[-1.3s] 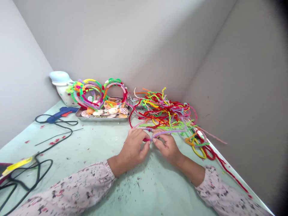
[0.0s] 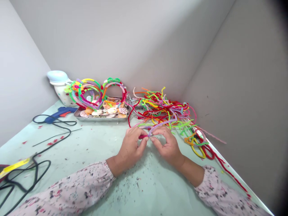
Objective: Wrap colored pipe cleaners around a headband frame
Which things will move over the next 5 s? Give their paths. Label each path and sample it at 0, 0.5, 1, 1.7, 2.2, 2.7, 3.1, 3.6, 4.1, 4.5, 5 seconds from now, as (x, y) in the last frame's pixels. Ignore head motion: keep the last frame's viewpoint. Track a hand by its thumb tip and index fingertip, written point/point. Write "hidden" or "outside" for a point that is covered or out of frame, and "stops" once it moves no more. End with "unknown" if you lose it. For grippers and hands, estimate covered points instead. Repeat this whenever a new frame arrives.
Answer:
lavender pipe cleaner: (161, 124) (159, 125) (156, 125) (144, 125) (143, 124) (145, 127) (151, 133) (151, 129) (150, 129) (149, 134) (149, 137)
left hand: (147, 138)/(147, 139) (146, 137)/(149, 138) (146, 137)/(149, 138) (146, 138)/(149, 139) (146, 137)/(149, 139) (146, 138)/(149, 139) (144, 135)/(147, 132) (140, 130)/(142, 129) (142, 132)/(144, 130) (144, 134)/(148, 134) (144, 135)/(147, 137)
right hand: (153, 138)/(153, 135) (152, 137)/(150, 136) (153, 137)/(150, 135) (153, 137)/(150, 137) (152, 138)/(151, 137) (152, 137)/(152, 138) (153, 135)/(155, 127) (158, 129)/(161, 120) (155, 135)/(156, 128) (155, 134)/(153, 130) (154, 134)/(152, 130)

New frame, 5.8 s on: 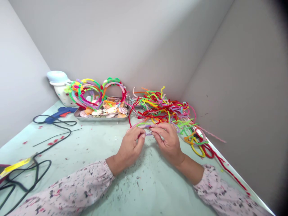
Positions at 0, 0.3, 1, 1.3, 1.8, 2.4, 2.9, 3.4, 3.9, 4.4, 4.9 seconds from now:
lavender pipe cleaner: (149, 134) (149, 135) (149, 135) (159, 127) (180, 161) (175, 167) (176, 168) (189, 160) (187, 119) (172, 112) (180, 110)
left hand: (144, 135)/(147, 137) (144, 135)/(147, 135) (143, 133)/(145, 136) (140, 131)/(143, 132) (145, 134)/(148, 135) (145, 136)/(147, 136) (145, 137)/(148, 137) stops
right hand: (154, 133)/(150, 129) (154, 133)/(151, 130) (152, 142)/(150, 138) (149, 140)/(145, 137) (153, 138)/(149, 136) (152, 138)/(149, 136) (152, 138)/(149, 136) (151, 139)/(149, 138) (150, 139)/(149, 139) (149, 140)/(149, 141) (149, 140)/(147, 138)

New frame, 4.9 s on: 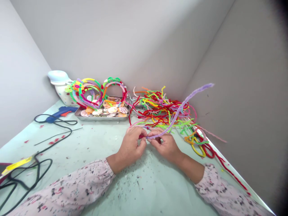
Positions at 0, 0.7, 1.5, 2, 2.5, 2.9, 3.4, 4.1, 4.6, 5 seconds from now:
headband wrapped in pink and green: (145, 131) (144, 132) (144, 133) (144, 132) (145, 129) (146, 132) (148, 129) (145, 125) (141, 122) (140, 119)
lavender pipe cleaner: (180, 109) (148, 111) (148, 109) (145, 110) (143, 111) (152, 106) (160, 101) (136, 117) (139, 108) (147, 113)
left hand: (143, 139)/(147, 138) (146, 141)/(148, 138) (146, 140)/(145, 141) (145, 141)/(145, 142) (146, 141)/(145, 143) (144, 133)/(145, 125) (135, 125)/(136, 119) (137, 123)/(135, 116) (145, 129)/(142, 120) (146, 130)/(144, 132)
right hand: (149, 139)/(148, 138) (150, 138)/(151, 142) (151, 136)/(150, 140) (151, 136)/(149, 141) (150, 138)/(149, 141) (158, 128)/(157, 133) (165, 126)/(161, 128) (157, 129)/(155, 130) (155, 129)/(154, 129) (152, 133)/(150, 132)

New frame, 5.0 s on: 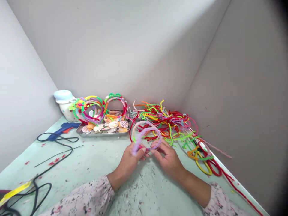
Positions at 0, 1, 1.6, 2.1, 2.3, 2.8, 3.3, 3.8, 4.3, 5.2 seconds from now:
lavender pipe cleaner: (148, 129) (151, 123) (152, 123) (149, 122) (150, 123) (148, 123) (148, 123) (148, 123) (148, 123) (143, 123)
left hand: (148, 148)/(145, 149) (146, 150)/(145, 151) (148, 153)/(145, 152) (148, 154)/(145, 153) (148, 155)/(145, 153) stops
right hand: (153, 150)/(151, 149) (153, 152)/(150, 155) (152, 153)/(150, 156) (152, 153)/(151, 157) stops

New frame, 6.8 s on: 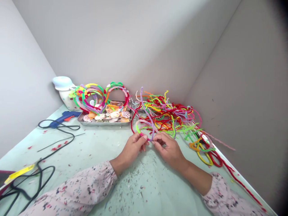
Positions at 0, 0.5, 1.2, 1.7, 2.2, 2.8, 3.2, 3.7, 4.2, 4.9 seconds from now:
lavender pipe cleaner: (147, 113) (146, 114) (144, 115) (143, 118) (142, 120) (142, 121) stops

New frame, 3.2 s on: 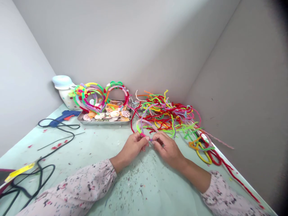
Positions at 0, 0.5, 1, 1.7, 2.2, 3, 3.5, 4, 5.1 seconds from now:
headband wrapped in pink and green: (141, 128) (140, 129) (141, 128) (140, 129) (141, 128) (140, 128) (140, 128) (142, 128) (150, 125)
lavender pipe cleaner: (142, 120) (141, 121) (142, 121) (141, 121) (141, 121) (141, 120) (141, 120) (144, 119) (145, 128)
left hand: (150, 136)/(148, 143) (149, 137)/(147, 142) (149, 138)/(148, 143) (149, 137)/(148, 142) (150, 137)/(148, 143) (150, 139)/(148, 144) (150, 138)/(148, 144) (150, 137)/(147, 144) (147, 137)/(149, 136)
right hand: (155, 141)/(153, 143) (154, 142)/(152, 142) (154, 142)/(152, 145) (154, 142)/(152, 142) (154, 142)/(152, 144) (155, 142)/(151, 143) (155, 142)/(151, 142) (158, 138)/(154, 138) (159, 137)/(160, 135)

